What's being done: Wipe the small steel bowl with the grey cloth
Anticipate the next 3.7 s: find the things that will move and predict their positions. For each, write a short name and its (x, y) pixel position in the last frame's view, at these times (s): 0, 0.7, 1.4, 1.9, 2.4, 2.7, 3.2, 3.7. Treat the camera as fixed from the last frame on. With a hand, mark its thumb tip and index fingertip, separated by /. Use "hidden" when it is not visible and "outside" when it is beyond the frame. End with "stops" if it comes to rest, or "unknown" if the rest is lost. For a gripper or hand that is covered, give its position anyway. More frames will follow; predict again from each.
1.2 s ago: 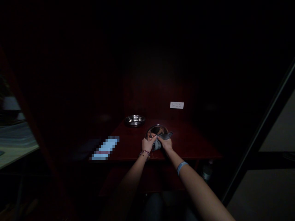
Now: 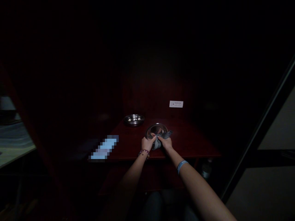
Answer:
small steel bowl: (157, 131) (158, 131) (158, 131) (159, 132) (158, 131) (158, 131) (162, 128) (161, 128)
grey cloth: (159, 141) (160, 141) (159, 141) (160, 140) (161, 139) (160, 140) (162, 135) (162, 136)

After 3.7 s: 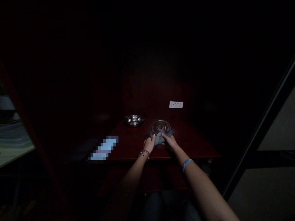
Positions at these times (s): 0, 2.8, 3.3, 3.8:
small steel bowl: (160, 129) (162, 136) stops
right hand: (161, 134)/(161, 135) (164, 145)/(157, 136) (160, 143)/(159, 138) (161, 146)/(160, 144)

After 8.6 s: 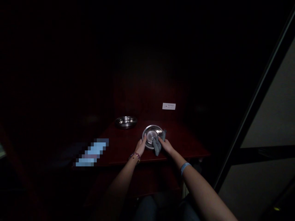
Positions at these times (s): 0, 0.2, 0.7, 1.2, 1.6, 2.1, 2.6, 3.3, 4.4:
grey cloth: (158, 142) (158, 142) (158, 144) (156, 142) (155, 143) hidden hidden (151, 145) (154, 143)
left hand: (146, 135)/(150, 136) (147, 135)/(150, 136) (148, 135)/(150, 135) (151, 138)/(149, 134) (150, 140)/(150, 137) (149, 140)/(149, 138) (149, 140)/(149, 139) (145, 136)/(147, 136) (152, 140)/(151, 144)

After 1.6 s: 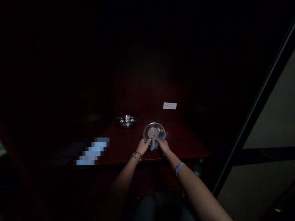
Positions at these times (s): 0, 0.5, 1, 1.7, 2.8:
left hand: (151, 140)/(150, 137) (150, 140)/(150, 137) (150, 139)/(150, 138) (145, 136)/(148, 136) (152, 140)/(152, 143)

